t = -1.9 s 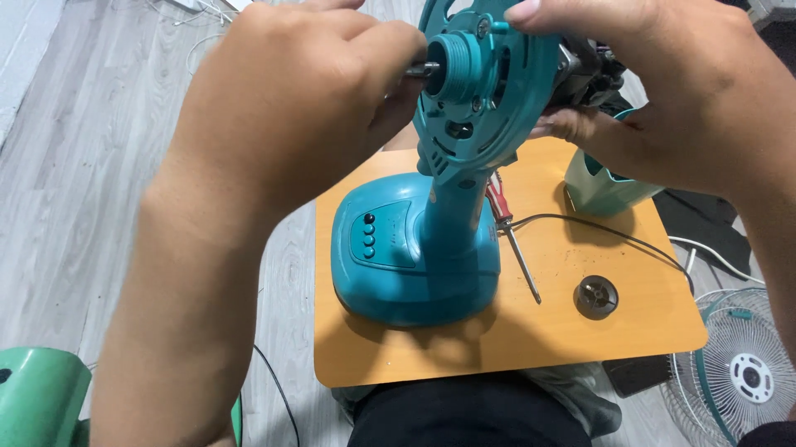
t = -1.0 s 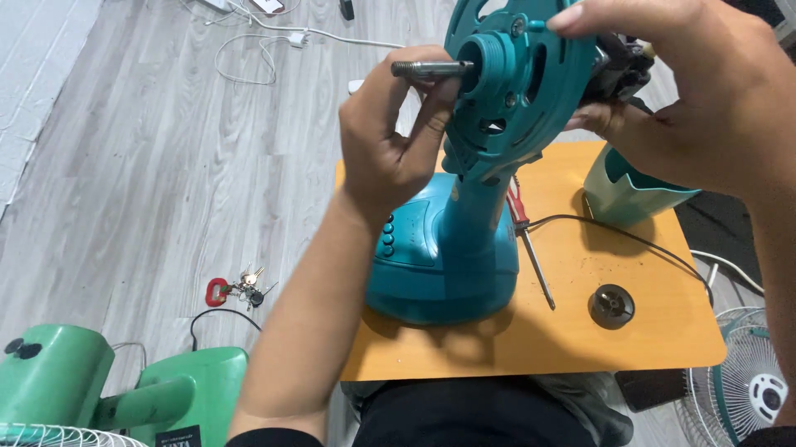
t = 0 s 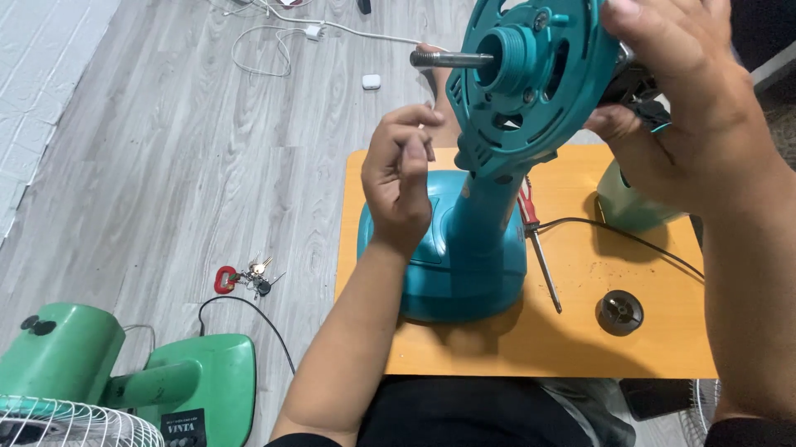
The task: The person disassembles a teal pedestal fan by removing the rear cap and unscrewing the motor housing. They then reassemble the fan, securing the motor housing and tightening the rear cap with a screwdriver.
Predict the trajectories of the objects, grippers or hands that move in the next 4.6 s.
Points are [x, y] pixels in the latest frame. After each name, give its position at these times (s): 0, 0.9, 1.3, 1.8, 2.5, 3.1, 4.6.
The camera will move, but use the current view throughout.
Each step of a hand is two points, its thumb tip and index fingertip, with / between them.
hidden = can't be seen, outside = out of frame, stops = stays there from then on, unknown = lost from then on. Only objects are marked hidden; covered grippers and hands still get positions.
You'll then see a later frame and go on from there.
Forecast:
teal pedestal fan: [495, 155] [494, 164] [518, 207] [454, 216] [481, 229] [491, 228] [491, 228]
left hand: [420, 146]/[435, 152] [462, 149]/[486, 153] [452, 197]/[471, 212] [432, 219]/[435, 212] [439, 215]/[464, 206] [442, 286]/[446, 288] [509, 241]/[485, 72]
right hand: [575, 107]/[602, 20] [460, 217]/[548, 155] [458, 237]/[475, 216] [552, 244]/[587, 195] [597, 284]/[626, 252] [532, 350]/[540, 328] [652, 290]/[659, 281]

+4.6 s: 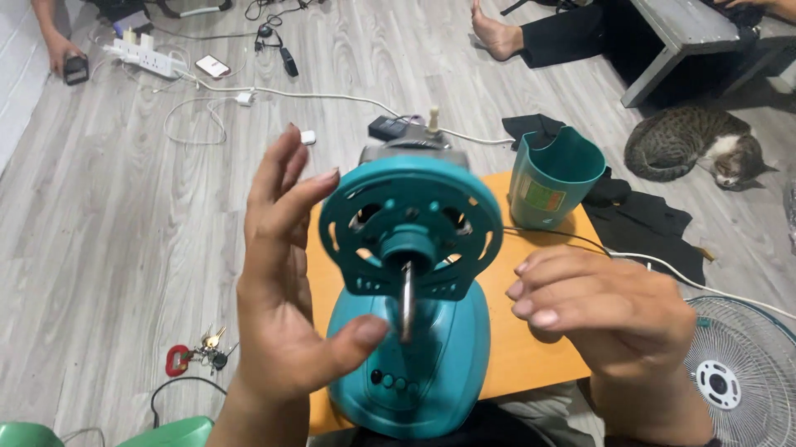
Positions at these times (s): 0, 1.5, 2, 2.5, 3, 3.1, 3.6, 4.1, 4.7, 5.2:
teal pedestal fan: [408, 279] [408, 279] [405, 258] [392, 243] [422, 238] [421, 236] [428, 223] [404, 206] [381, 180] [418, 155]
left hand: [382, 327]/[339, 180] [427, 288]/[408, 271] [457, 293]/[429, 274] [437, 287]/[421, 265] [453, 290]/[443, 268] [458, 287]/[444, 268] [447, 290]/[437, 269] [436, 277]/[419, 257] [428, 256]/[413, 253] [413, 273]/[398, 247]
right hand: [543, 323]/[544, 317] [490, 172]/[467, 174] [461, 189]/[461, 193] [445, 192]/[423, 184] [484, 191]/[468, 178] [480, 190]/[465, 178] [467, 198]/[453, 191] [443, 213]/[440, 210] [415, 192]/[414, 187] [506, 238]/[496, 214]

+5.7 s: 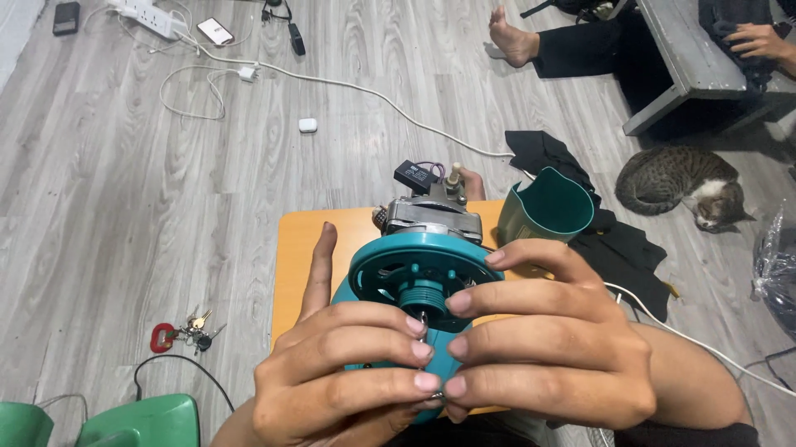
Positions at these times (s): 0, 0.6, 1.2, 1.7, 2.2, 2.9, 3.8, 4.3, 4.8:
teal pedestal fan: [420, 296] [420, 296] [414, 300] [403, 298] [392, 286] [424, 297] [439, 290] [426, 289] [399, 275]
left hand: [432, 393]/[426, 384] [438, 377]/[433, 373] [438, 405]/[409, 348] [418, 363]/[416, 361] [407, 371]/[400, 369] [418, 351]/[408, 338] [424, 339]/[405, 342] [430, 360]/[413, 358] [412, 366]/[408, 365]
right hand: [455, 398]/[450, 385] [447, 388]/[445, 385] [456, 337]/[449, 331] [439, 324]/[431, 318] [428, 330]/[419, 328] [534, 408]/[531, 406] [476, 326]/[462, 321] [457, 320]/[459, 313] [452, 317]/[455, 322]

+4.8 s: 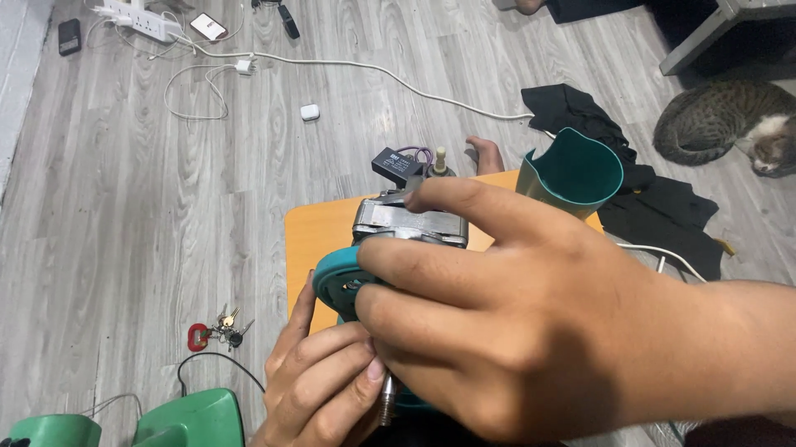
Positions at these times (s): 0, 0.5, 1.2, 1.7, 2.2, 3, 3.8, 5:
teal pedestal fan: [348, 286] [342, 281] [401, 297] [401, 297] [401, 297] [385, 307] [366, 305] [415, 303]
left hand: [392, 370]/[382, 373] [399, 376]/[382, 374] [408, 388]/[381, 372] [407, 383]/[387, 392] [395, 369]/[391, 373] [408, 435]/[375, 372] [427, 416]/[394, 379] [424, 362]/[405, 356]
right hand: [398, 331]/[405, 334] [396, 340]/[412, 336] [429, 355]/[437, 355] [428, 385]/[413, 385] [411, 382]/[382, 400] [422, 332]/[417, 330] [413, 343]/[408, 338] [427, 355]/[415, 333]

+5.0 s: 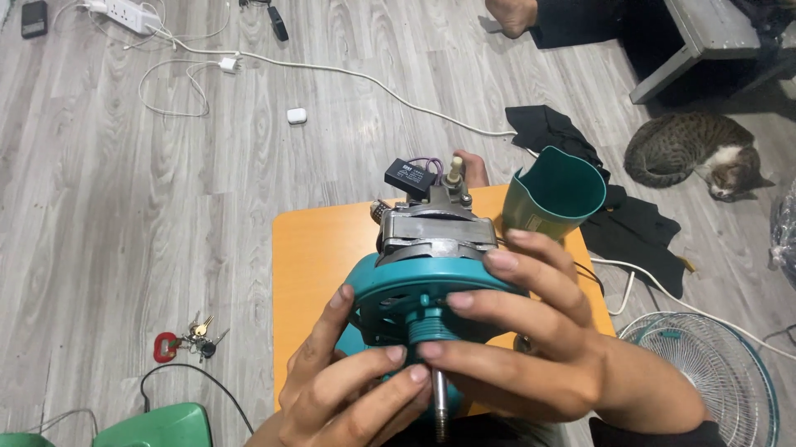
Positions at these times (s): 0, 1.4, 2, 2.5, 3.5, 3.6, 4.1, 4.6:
teal pedestal fan: [427, 317] [440, 322] [443, 323] [437, 320] [421, 302] stops
red-handled screwdriver: hidden hidden hidden hidden hidden [441, 233] [441, 233] [422, 222]
left hand: [430, 377]/[416, 371] [447, 374]/[439, 360] [443, 387]/[444, 369] [427, 361]/[419, 347] [396, 352]/[307, 297] [409, 338]/[337, 294] [431, 327]/[399, 297] [410, 330]/[391, 292]
right hand: [438, 370]/[429, 348] [430, 393]/[431, 400] [432, 405]/[446, 410] [454, 373]/[472, 385] [605, 331]/[618, 314] [608, 325]/[619, 308] [614, 325]/[618, 314] [423, 233]/[424, 207]

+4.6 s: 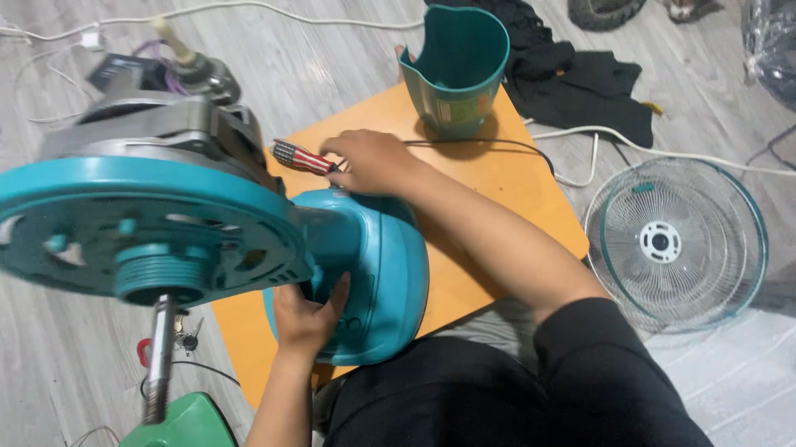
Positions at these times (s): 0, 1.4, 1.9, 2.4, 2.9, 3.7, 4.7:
red-handled screwdriver: [326, 168] [433, 103] [570, 204] [574, 231] [595, 236] [628, 239] [667, 259]
left hand: [343, 279]/[310, 249] [288, 312]/[219, 314] [244, 271]/[203, 283] [237, 286]/[204, 300] [275, 304]/[254, 314] [424, 223]/[424, 223] [321, 282]/[314, 305]
right hand: [337, 178]/[330, 151] [439, 102]/[453, 75] [630, 198]/[666, 147] [646, 233]/[686, 182] [668, 228]/[691, 193] [706, 235]/[702, 222] [671, 315]/[737, 263]

